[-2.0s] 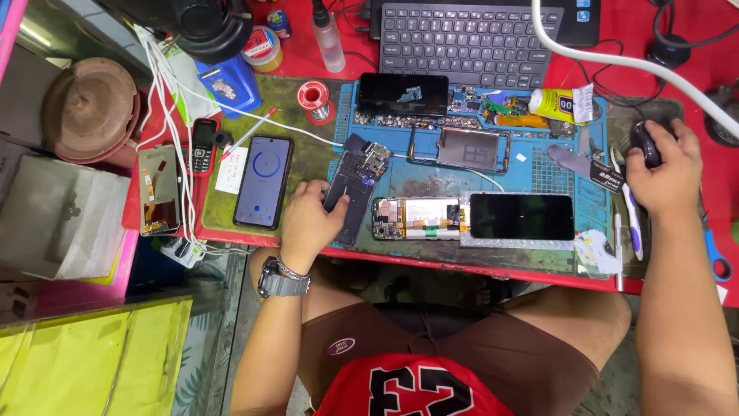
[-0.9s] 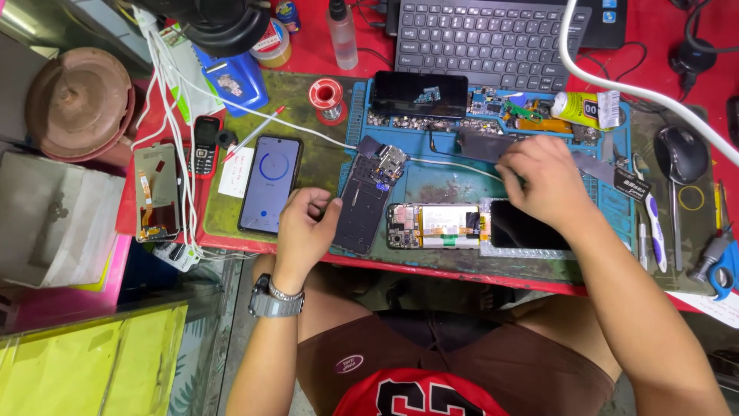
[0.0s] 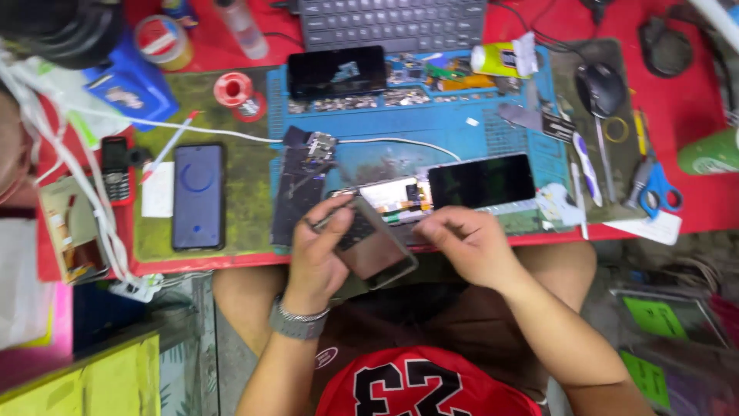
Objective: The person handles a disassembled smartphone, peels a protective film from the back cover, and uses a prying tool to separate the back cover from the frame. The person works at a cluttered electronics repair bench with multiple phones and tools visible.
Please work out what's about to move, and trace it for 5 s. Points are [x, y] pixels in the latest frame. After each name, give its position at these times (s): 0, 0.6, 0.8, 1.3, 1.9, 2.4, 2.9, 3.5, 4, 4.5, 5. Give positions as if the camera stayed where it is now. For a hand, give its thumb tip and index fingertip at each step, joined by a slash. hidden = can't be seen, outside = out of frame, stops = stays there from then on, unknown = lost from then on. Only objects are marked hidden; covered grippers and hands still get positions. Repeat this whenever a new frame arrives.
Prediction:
dark phone back cover: [298, 194] [298, 194] [298, 194] [298, 194] [298, 194] [298, 194] [264, 237] [263, 219] [283, 204] [287, 207] [286, 200]
phone midframe with silver plate: [365, 239] [329, 199] [359, 208] [394, 115] [366, 121] stops
motherboard shield with black flap: [319, 148] [319, 148] [319, 148] [319, 148] [313, 155] [315, 126] [305, 170] [295, 171] stops
left hand: [346, 210]/[347, 195] [320, 181]/[326, 161] [361, 189]/[361, 170] [278, 200]/[270, 181] [272, 200]/[274, 193] [254, 210]/[260, 202] [237, 240]/[249, 233] [235, 223]/[244, 218] [256, 198]/[265, 192] [260, 198]/[272, 194] [258, 201]/[270, 197]
right hand: [425, 223]/[420, 229] [580, 188]/[580, 178] [484, 204]/[480, 184] [442, 85]/[429, 87] [318, 177]/[316, 148] [326, 148]/[315, 115] [323, 187]/[310, 167] [295, 189]/[289, 186] [296, 189]/[291, 181] [292, 185]/[284, 180] [299, 153]/[295, 149]

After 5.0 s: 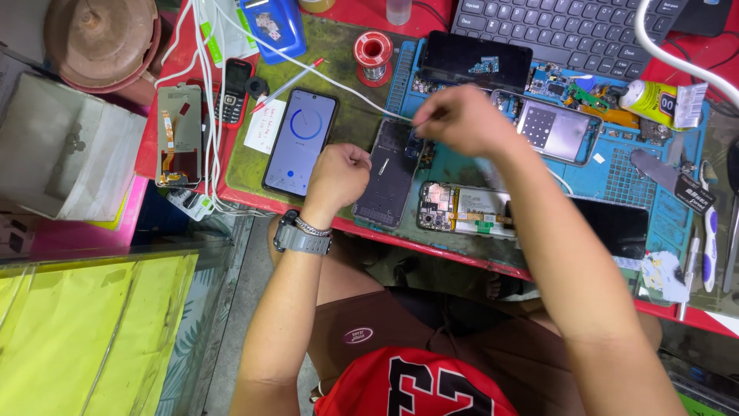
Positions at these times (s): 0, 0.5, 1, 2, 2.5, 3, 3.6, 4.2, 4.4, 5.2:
dark phone back cover: [389, 173] [382, 182] [374, 184] [468, 137] [502, 133] [502, 136] [507, 133] [509, 129] stops
small black SIM tray: [413, 131] [458, 103] [430, 109] stops
left hand: [363, 165]/[372, 164] [355, 175]/[365, 173] [350, 170]/[357, 172] [448, 108]/[438, 113] [422, 179]/[431, 137] [412, 180]/[420, 142] [447, 167]/[448, 128] [446, 167]/[447, 129] [447, 167]/[447, 130] [448, 168]/[441, 120]
right hand: [419, 131]/[416, 125] [466, 104]/[460, 101] [439, 94]/[422, 91] [520, 127]/[514, 125] [559, 128]/[551, 126] [555, 137]/[551, 136] [564, 132]/[557, 133] [567, 127]/[562, 130] [565, 128]/[560, 129] [569, 124]/[567, 125]

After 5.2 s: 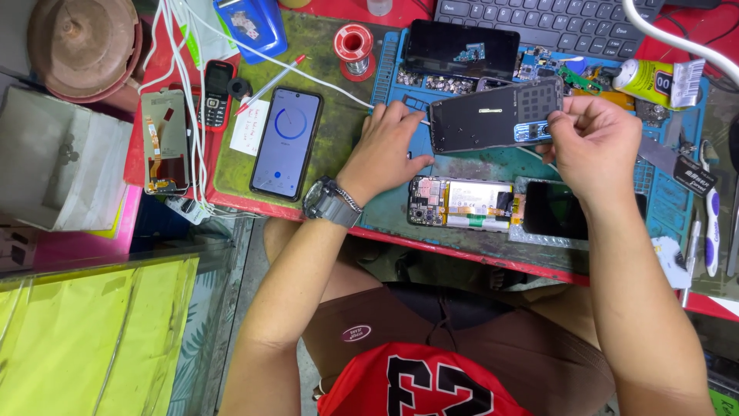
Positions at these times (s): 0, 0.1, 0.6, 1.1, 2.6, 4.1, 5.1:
left hand: [434, 162]/[423, 113] [433, 162]/[426, 112] [432, 161]/[429, 116] [433, 161]/[431, 132] [426, 161]/[430, 136] [426, 158]/[437, 140] [425, 149]/[437, 121]

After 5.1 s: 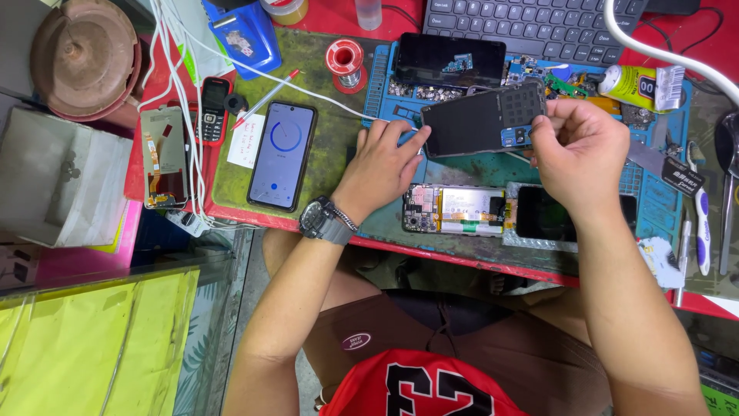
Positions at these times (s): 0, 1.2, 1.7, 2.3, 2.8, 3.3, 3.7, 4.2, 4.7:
dark phone back cover: [484, 120] [529, 117] [507, 143] [460, 218] [342, 203] [343, 219] [349, 221] stops
thin metal prying tool: [727, 223] [727, 223] [727, 223] [727, 223] [726, 210] [564, 235] [412, 259] [413, 251] [405, 246]
left hand: [417, 157]/[428, 130] [421, 167]/[417, 153] [422, 141]/[431, 129] [455, 228]/[464, 216] [347, 208]/[338, 186] [349, 209]/[335, 204] [348, 213]/[344, 212] [361, 220]/[348, 213] [364, 222]/[352, 212]
right hand: [538, 116]/[534, 117] [592, 117]/[587, 117] [573, 141]/[578, 139] [511, 170]/[504, 167] [723, 225]/[732, 218] [706, 264]/[683, 269] [428, 283]/[418, 266] [426, 279]/[415, 259] [421, 269]/[408, 254]

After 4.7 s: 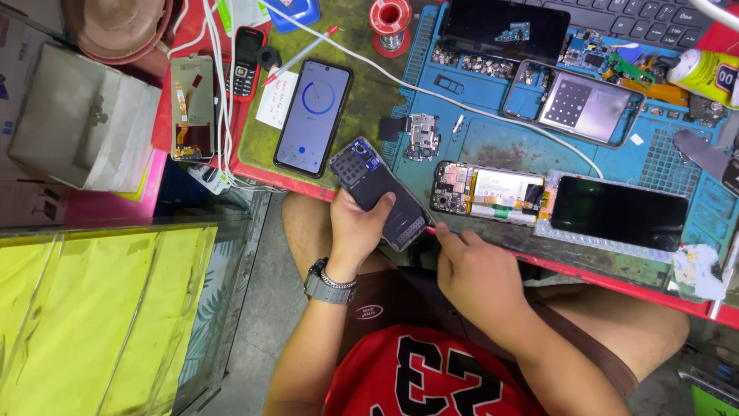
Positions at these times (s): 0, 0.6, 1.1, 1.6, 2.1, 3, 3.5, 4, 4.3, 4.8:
thin metal prying tool: [436, 225] [439, 229] [440, 230] [445, 226] [436, 226] [425, 217] [422, 213] [420, 214] [430, 227] [430, 228]
right hand: [449, 251]/[437, 233] [452, 251]/[439, 238] [453, 252]/[441, 240] [456, 246]/[444, 238] [448, 246]/[437, 236] [440, 237]/[429, 228] [437, 236]/[426, 224] [436, 237]/[425, 223] [444, 253]/[434, 235] [444, 253]/[433, 235]

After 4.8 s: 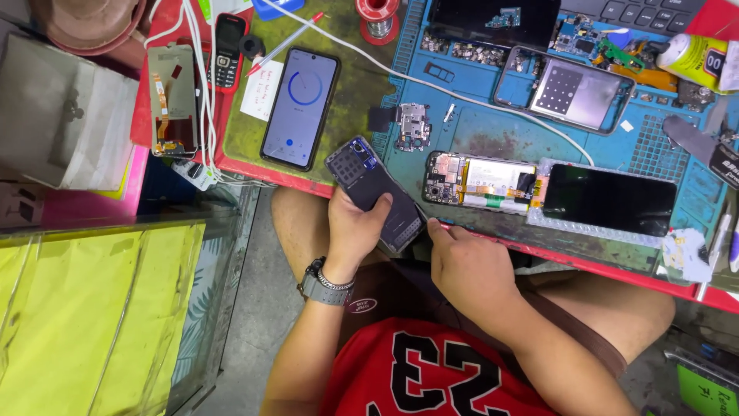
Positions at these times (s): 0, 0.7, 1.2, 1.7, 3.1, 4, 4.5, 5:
dark phone back cover: [375, 194] [374, 194] [375, 193] [377, 198] [380, 198] [388, 203] [385, 209] [387, 211]
thin metal prying tool: [427, 217] [425, 212] [424, 211] [420, 210] [410, 191] [424, 207] [421, 197] [415, 187]
left hand: [392, 196]/[380, 182] [390, 196]/[380, 184] [389, 195]/[382, 181] [394, 200]/[384, 186] [396, 201]/[389, 191] [403, 210]/[394, 196] [400, 205]/[392, 198] [403, 208]/[399, 202]
right hand: [441, 242]/[429, 224] [438, 237]/[426, 220] [438, 232]/[425, 218] [435, 230]/[422, 216] [426, 217]/[415, 199] [439, 237]/[427, 215] [434, 223]/[423, 202] [430, 212]/[421, 191]

